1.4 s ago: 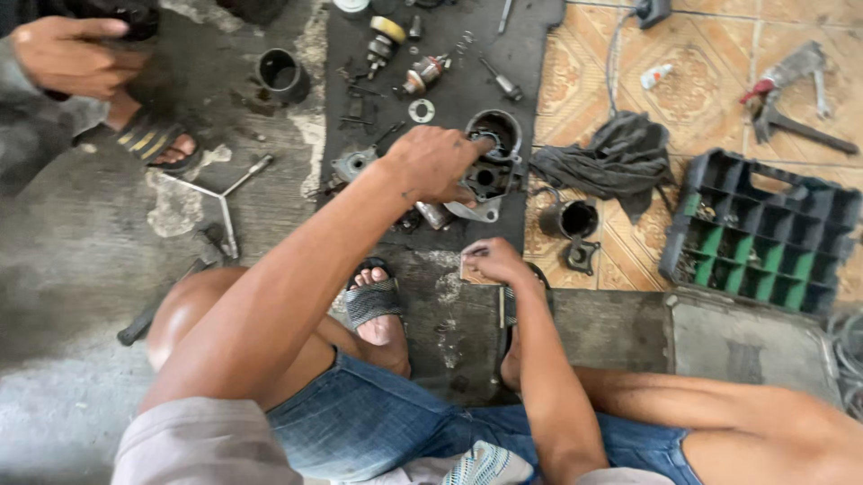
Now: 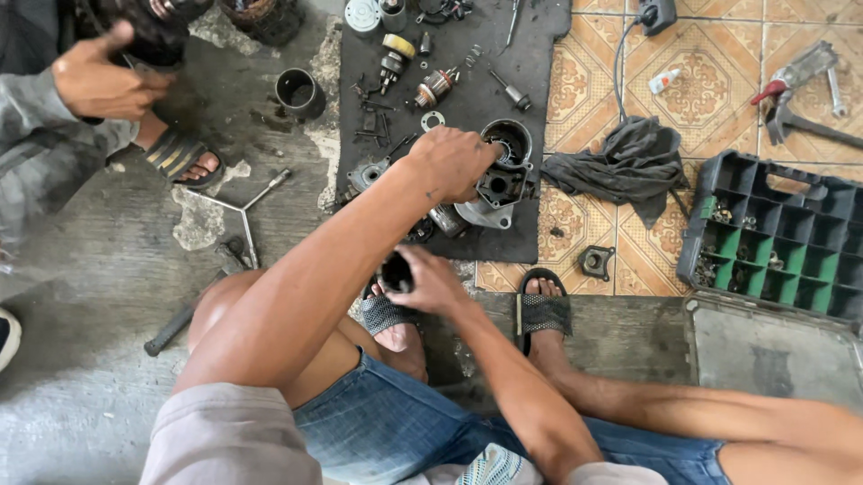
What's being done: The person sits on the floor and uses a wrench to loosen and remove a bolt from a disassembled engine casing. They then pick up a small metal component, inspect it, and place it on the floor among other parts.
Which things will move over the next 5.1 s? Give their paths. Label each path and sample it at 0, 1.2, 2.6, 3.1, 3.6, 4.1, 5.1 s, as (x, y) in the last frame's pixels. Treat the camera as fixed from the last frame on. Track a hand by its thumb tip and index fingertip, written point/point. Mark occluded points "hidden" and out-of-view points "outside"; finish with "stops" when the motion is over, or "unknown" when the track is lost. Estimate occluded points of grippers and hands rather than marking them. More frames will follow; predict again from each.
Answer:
small square metal end cap: (596, 261) (595, 254) (413, 261) stops
left hand: (474, 200)/(488, 157) (479, 206)/(482, 170) (490, 220)/(519, 166) (488, 218)/(502, 175) (488, 217)/(503, 177) (490, 217)/(503, 175) (489, 217)/(506, 182)
right hand: (389, 298)/(396, 247) (574, 260)/(602, 243) (549, 189)/(548, 188) (531, 199)/(540, 188) (534, 194)/(538, 190) (511, 237)/(516, 228) (530, 188)/(529, 191)

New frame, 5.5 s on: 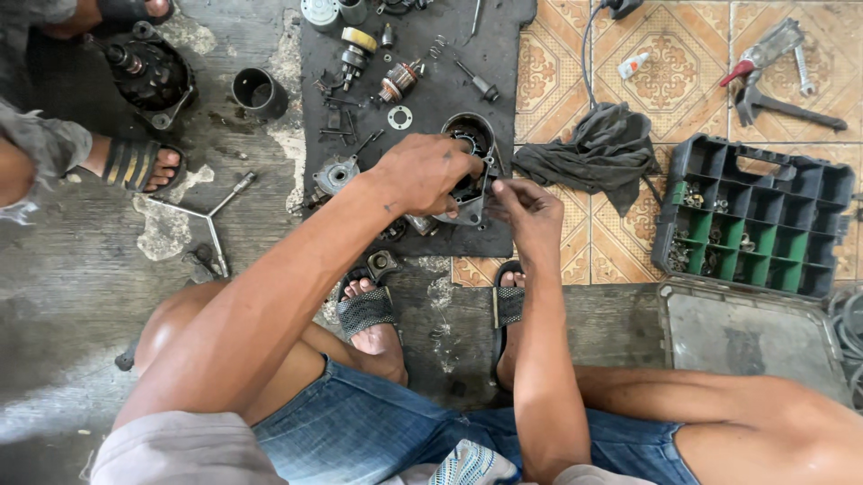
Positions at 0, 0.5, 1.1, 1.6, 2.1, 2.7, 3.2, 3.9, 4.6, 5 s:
left hand: (456, 215)/(470, 177) (455, 214)/(470, 178) (465, 215)/(461, 178) (465, 217)/(454, 180) (462, 214)/(449, 183) (465, 214)/(453, 182) (461, 215)/(452, 185) (456, 212)/(447, 187) (463, 213)/(457, 174) (457, 216)/(454, 182)

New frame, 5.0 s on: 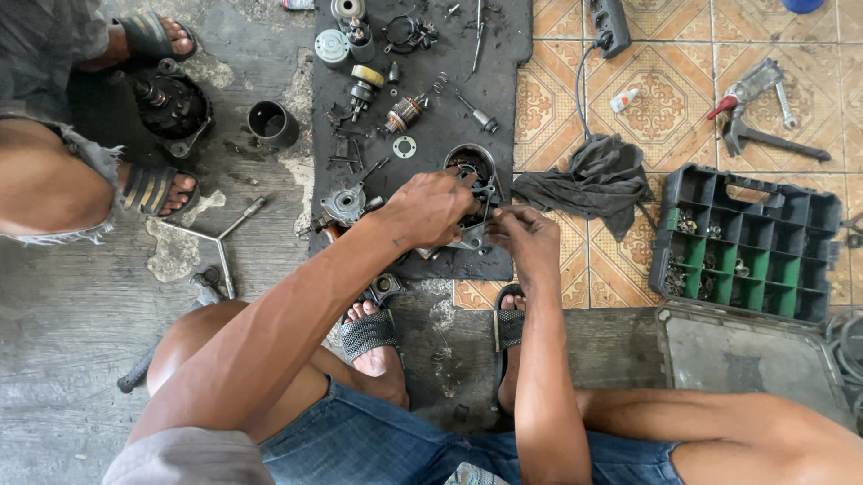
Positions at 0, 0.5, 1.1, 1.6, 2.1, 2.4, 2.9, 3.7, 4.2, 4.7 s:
Y-shaped socket wrench: (218, 240) (218, 240) (218, 240) (218, 240) (218, 240) (218, 240) (218, 240) (220, 249) (87, 308) (124, 215)
left hand: (461, 241)/(458, 209) (460, 244)/(458, 210) (462, 238)/(457, 208) (458, 233)/(469, 210) (456, 235)/(465, 206) (429, 192)/(425, 134) (224, 117)/(207, 87) (237, 241)/(228, 237) (103, 293)/(87, 286) (94, 274)/(136, 224)
right hand: (493, 211)/(494, 211) (493, 213)/(497, 209) (491, 210)/(494, 208) (530, 222)/(526, 220) (488, 253)/(492, 242) (514, 233)/(509, 227) (535, 226)/(537, 221) (561, 244)/(577, 233) (599, 232)/(614, 222) (531, 273)/(532, 221)

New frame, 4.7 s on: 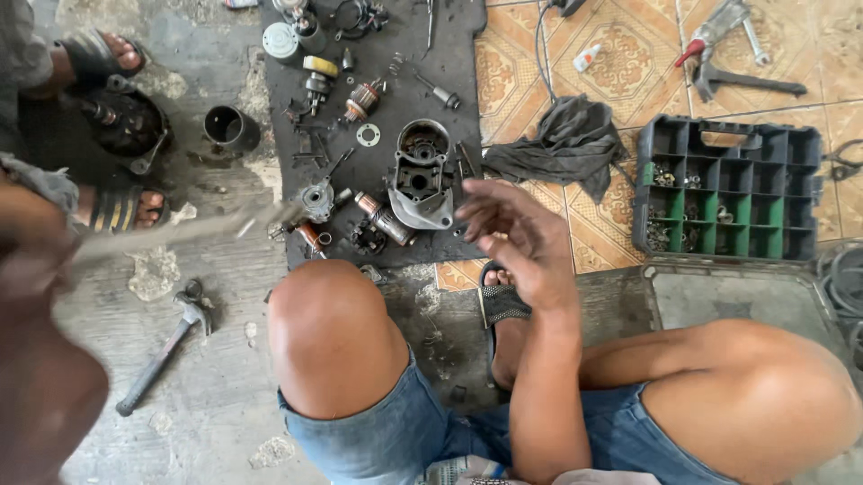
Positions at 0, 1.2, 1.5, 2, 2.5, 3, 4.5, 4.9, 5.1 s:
silver engine casing: (421, 176) (419, 184) (419, 183) (421, 186) (425, 186) (393, 248) (408, 214) (413, 202) (410, 202)
Y-shaped socket wrench: (61, 252) (519, 171) (499, 164) (485, 164) (555, 204) (507, 254) stops
silver combination wrench: (754, 40) (754, 40) (754, 40) (754, 40) (754, 40) (754, 40) hidden (417, 269) (401, 262)
left hand: (36, 315)/(66, 258) (435, 209)/(443, 183) (434, 208)/(439, 182) (426, 200)/(424, 200) (435, 204)/(431, 201) (398, 297)/(393, 269) (410, 258)/(410, 214) (423, 234)/(414, 193) (424, 234)/(417, 196)
right hand: (479, 241)/(468, 189) (537, 159)/(517, 176) (529, 159)/(509, 171) (524, 178)/(518, 167) (583, 196)/(583, 190) (668, 164)/(667, 164) unknown

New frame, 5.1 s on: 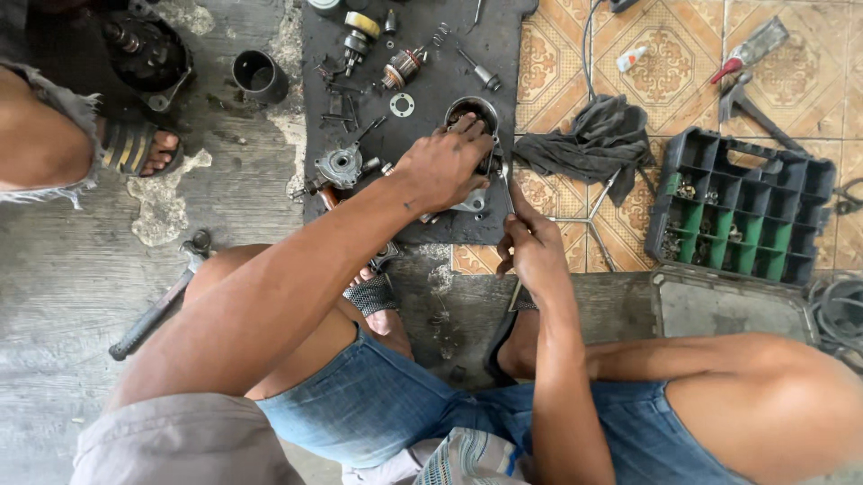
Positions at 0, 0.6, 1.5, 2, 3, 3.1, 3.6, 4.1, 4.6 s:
silver combination wrench: (510, 202) (501, 178) (533, 159) (531, 158) (542, 153) (541, 153) (544, 151) (540, 155) (541, 157)
left hand: (485, 188)/(485, 148) (486, 186)/(478, 173) (483, 181)/(482, 168) stops
right hand: (511, 220)/(508, 187) (505, 215)/(500, 185) (509, 164)/(503, 176) (507, 160)/(500, 174) (497, 165)/(501, 164) stops

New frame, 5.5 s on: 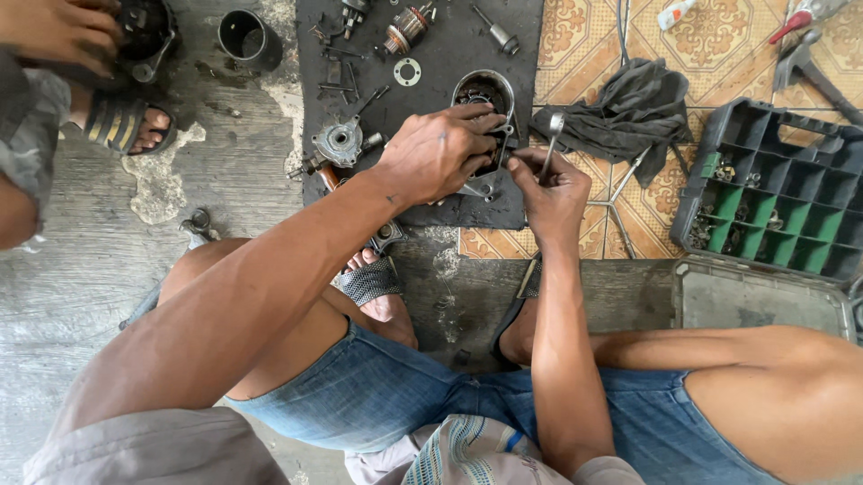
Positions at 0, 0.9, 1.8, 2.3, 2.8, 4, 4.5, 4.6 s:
left hand: (488, 161)/(492, 158) (490, 162)/(490, 158) (490, 162)/(492, 155) (488, 161)/(491, 155) (490, 158)/(490, 157) (494, 160)/(495, 152) (503, 182)/(494, 155) (499, 182)/(493, 154)
right hand: (507, 160)/(514, 153) (517, 158)/(515, 165) (510, 165)/(516, 159) (514, 160)/(514, 161) (518, 162)/(521, 156) (535, 167)/(530, 163) (517, 157)/(519, 158) (516, 159)/(522, 155)

